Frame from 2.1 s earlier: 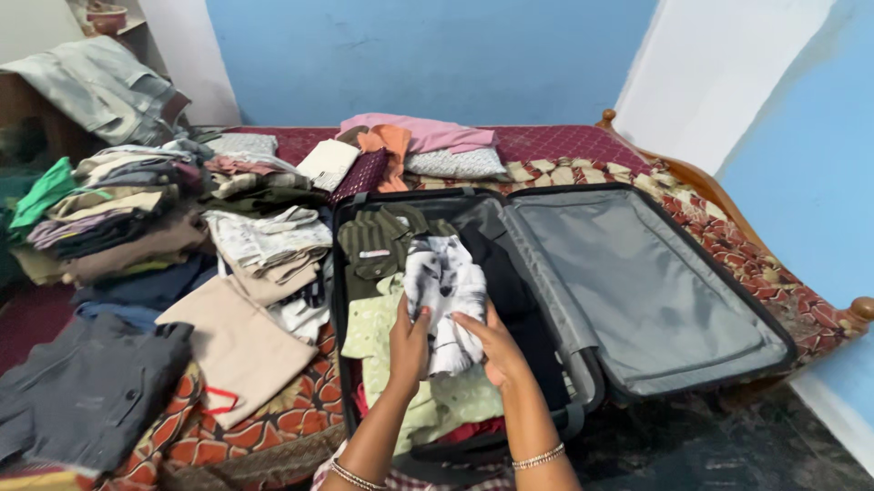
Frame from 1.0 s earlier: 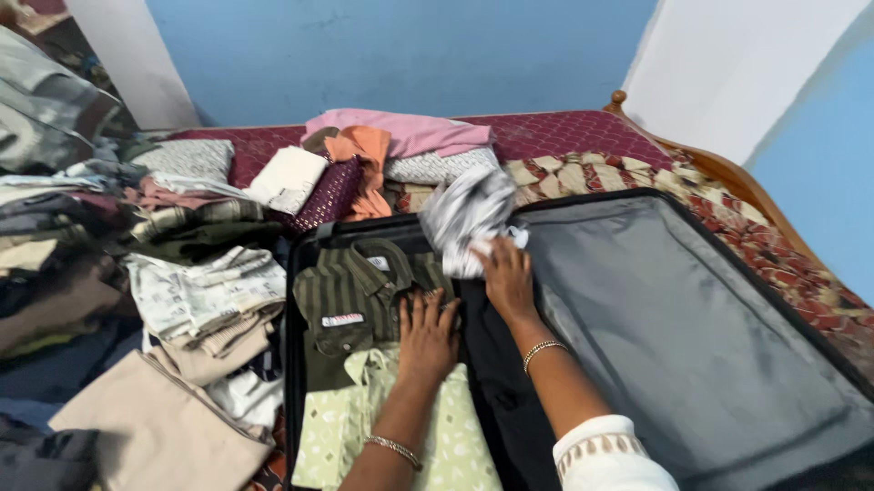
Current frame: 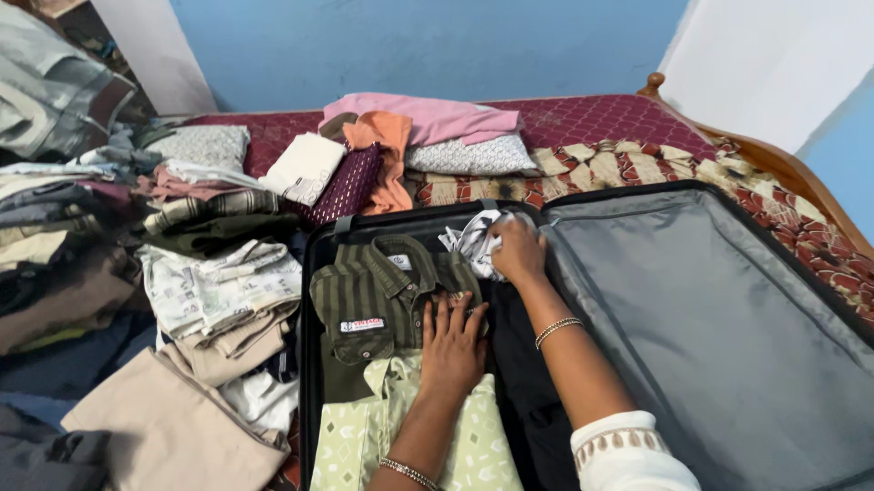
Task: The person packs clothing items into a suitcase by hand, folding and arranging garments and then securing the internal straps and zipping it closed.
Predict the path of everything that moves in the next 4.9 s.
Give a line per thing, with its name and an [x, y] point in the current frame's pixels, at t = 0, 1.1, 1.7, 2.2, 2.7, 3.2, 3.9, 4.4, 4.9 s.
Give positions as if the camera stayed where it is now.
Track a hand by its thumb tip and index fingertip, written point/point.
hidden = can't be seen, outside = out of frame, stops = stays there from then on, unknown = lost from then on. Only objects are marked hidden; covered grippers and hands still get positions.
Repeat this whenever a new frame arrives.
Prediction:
black-and-white patterned garment: [478, 241] [495, 262] stops
folded beige cloth: [171, 430] [171, 430] [171, 430] [157, 454] [169, 448] [126, 459] outside outside outside
white T-shirt: [262, 400] [262, 400] [262, 400] [262, 400] [262, 400] [262, 400] [262, 400] [262, 400] [230, 433]
left hand: [483, 342]/[481, 302] [481, 345]/[471, 310] outside/[378, 436] outside/[178, 479] outside/[214, 484] [188, 477]/[193, 453] outside outside outside
right hand: [497, 249]/[493, 232] [490, 336]/[493, 312] [452, 366]/[448, 340] outside outside/[234, 481] [225, 490]/[213, 436] outside outside [228, 439]/[217, 430]

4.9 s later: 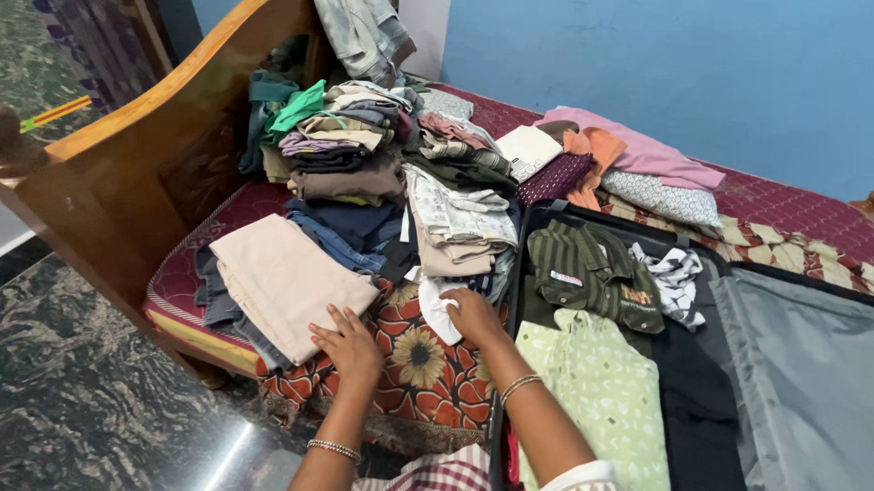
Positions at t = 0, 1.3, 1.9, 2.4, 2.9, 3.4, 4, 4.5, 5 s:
white T-shirt: [441, 306] [428, 334] [386, 359] [407, 293] [544, 357] [561, 356] [555, 372] [556, 368] [540, 352]
left hand: [363, 338]/[345, 304] [401, 386]/[406, 364] [321, 342]/[338, 319] [267, 322]/[274, 300] [379, 385]/[385, 370] [551, 363]/[557, 344] [593, 453]/[614, 449] [614, 442]/[619, 416] [608, 336]/[591, 314]
right hand: [450, 306]/[443, 298] [462, 324]/[446, 316] [445, 350]/[450, 326] [623, 239]/[612, 220] [671, 467]/[664, 431] [683, 454]/[679, 431] [698, 456]/[734, 438] [715, 465]/[704, 437] [696, 437]/[719, 420]

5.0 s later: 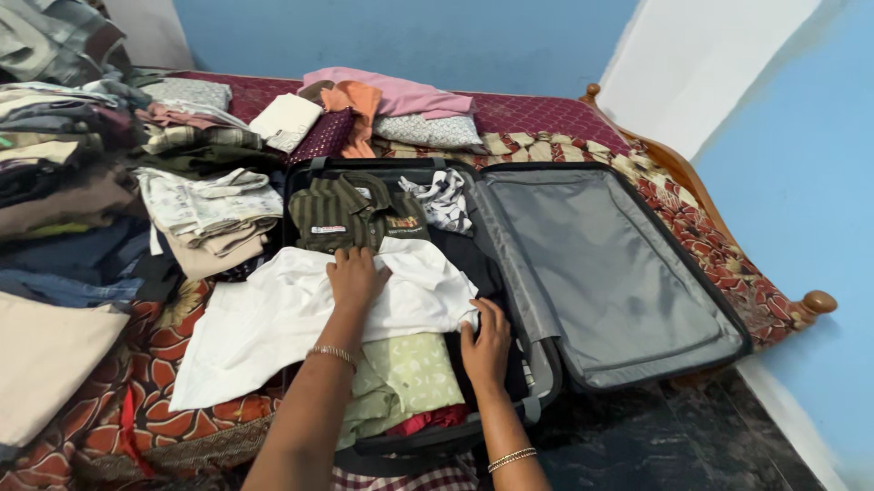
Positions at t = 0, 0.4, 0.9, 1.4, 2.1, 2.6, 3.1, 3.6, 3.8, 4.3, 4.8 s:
white T-shirt: [325, 311] [323, 312] [337, 324] [321, 330] [313, 343] [314, 337] [304, 339] [352, 332] [324, 300] [151, 295] [179, 279]
left hand: [389, 271]/[370, 258] [386, 269]/[379, 247] [379, 364]/[380, 341] [378, 346]/[365, 330] [377, 339]/[363, 317] [358, 333]/[344, 324] [352, 313]/[341, 303] [364, 334]/[349, 288] [294, 278]/[276, 257] [44, 188]/[85, 211] [28, 177]/[100, 169]
right hand: [463, 323]/[473, 300] [460, 323]/[468, 303] [453, 324]/[492, 298] [457, 334]/[465, 318] [450, 353]/[450, 331] [450, 343]/[461, 320] [447, 335]/[461, 313] [431, 267]/[444, 245] [382, 242]/[404, 202] [176, 326]/[216, 276] [248, 291]/[272, 252]

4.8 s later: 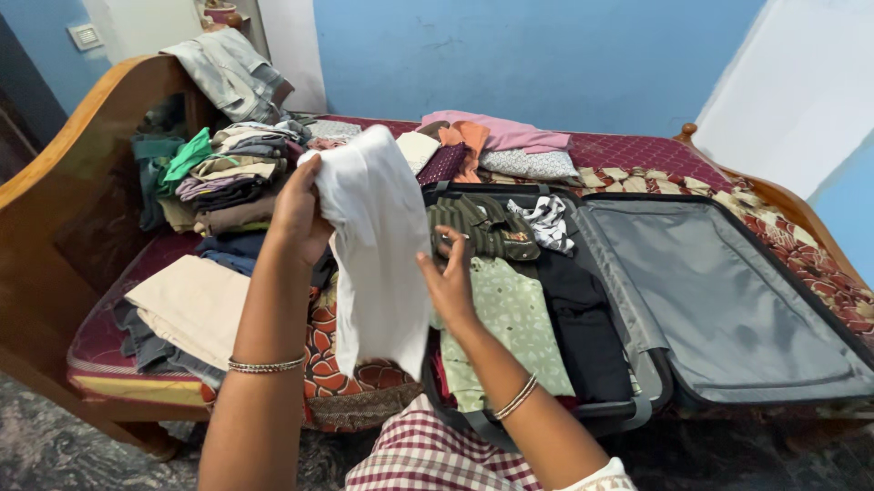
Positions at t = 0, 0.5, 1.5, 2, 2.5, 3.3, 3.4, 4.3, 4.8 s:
white T-shirt: [378, 239] [384, 180] [400, 181] [487, 303] [476, 284] [468, 298] [486, 296] [507, 308] [503, 309]
left hand: [314, 157]/[344, 157] [361, 146]/[385, 138] [407, 149]/[422, 154] [578, 314]/[569, 320] [497, 308]/[493, 300] [479, 312]/[495, 317] [474, 310]/[491, 322] [543, 368]/[531, 320] [539, 371]/[535, 327]
right hand: [418, 256]/[437, 229] [386, 259]/[403, 234] [455, 244]/[433, 238] [588, 317]/[566, 306] [588, 334]/[570, 321] [528, 310]/[532, 274] [552, 309]/[556, 274] [576, 323]/[573, 305] [565, 312]/[576, 276]

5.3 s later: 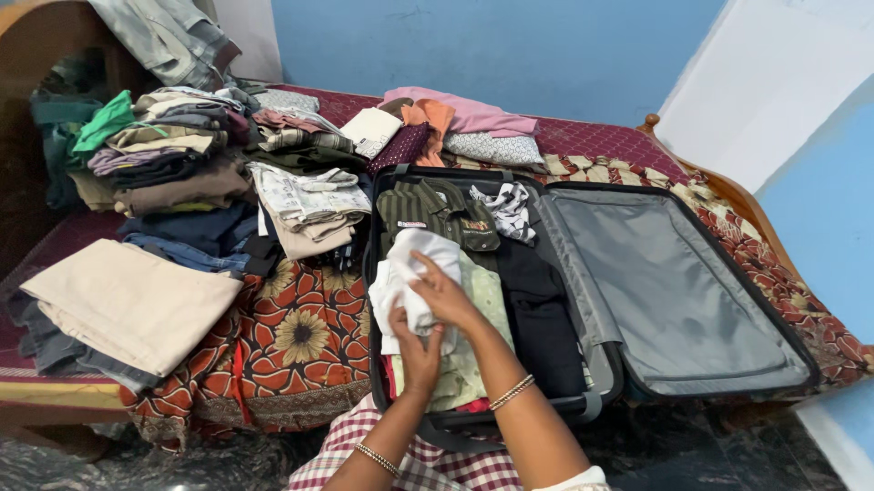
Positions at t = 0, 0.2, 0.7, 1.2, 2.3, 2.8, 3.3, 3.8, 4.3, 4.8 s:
white T-shirt: [414, 284] [411, 282] [422, 299] [420, 295] [417, 296] [421, 258] [510, 247] [595, 201] [508, 205] [512, 214]
left hand: [441, 323]/[407, 302] [417, 319]/[398, 304] [466, 288]/[456, 260] [445, 280]/[434, 254] [444, 358]/[422, 301] [406, 276]/[398, 263] [489, 297]/[499, 269] [491, 261]/[489, 240] stops
right hand: [413, 283]/[415, 253] [405, 291]/[399, 274] [400, 353]/[400, 326] [415, 349]/[414, 351] [430, 279]/[429, 261] [477, 272]/[466, 264] [505, 282]/[492, 274] [568, 234]/[595, 213] [489, 232]/[498, 215] [491, 258]/[501, 239]

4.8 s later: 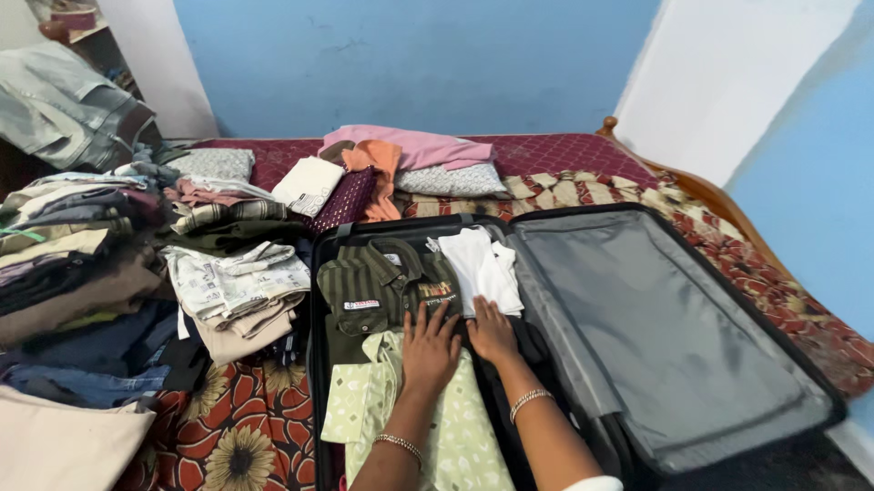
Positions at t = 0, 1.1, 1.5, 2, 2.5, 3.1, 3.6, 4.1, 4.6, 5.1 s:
folded beige cloth: [66, 443] [66, 443] [66, 443] [66, 443] [151, 466] [226, 485] [388, 449] [512, 396] [514, 381] [537, 377]
left hand: [458, 337]/[454, 314] [299, 444]/[278, 406] outside/[111, 458] outside/[53, 477] outside outside outside/[274, 467] [397, 401]/[381, 348] [485, 371]/[446, 329] [496, 367]/[485, 320]
right hand: [468, 320]/[477, 294] [288, 434]/[267, 410] outside/[153, 465] outside/[142, 490] outside outside [448, 469]/[450, 432] [601, 441]/[603, 412] [552, 450]/[577, 425] [568, 461]/[630, 445]

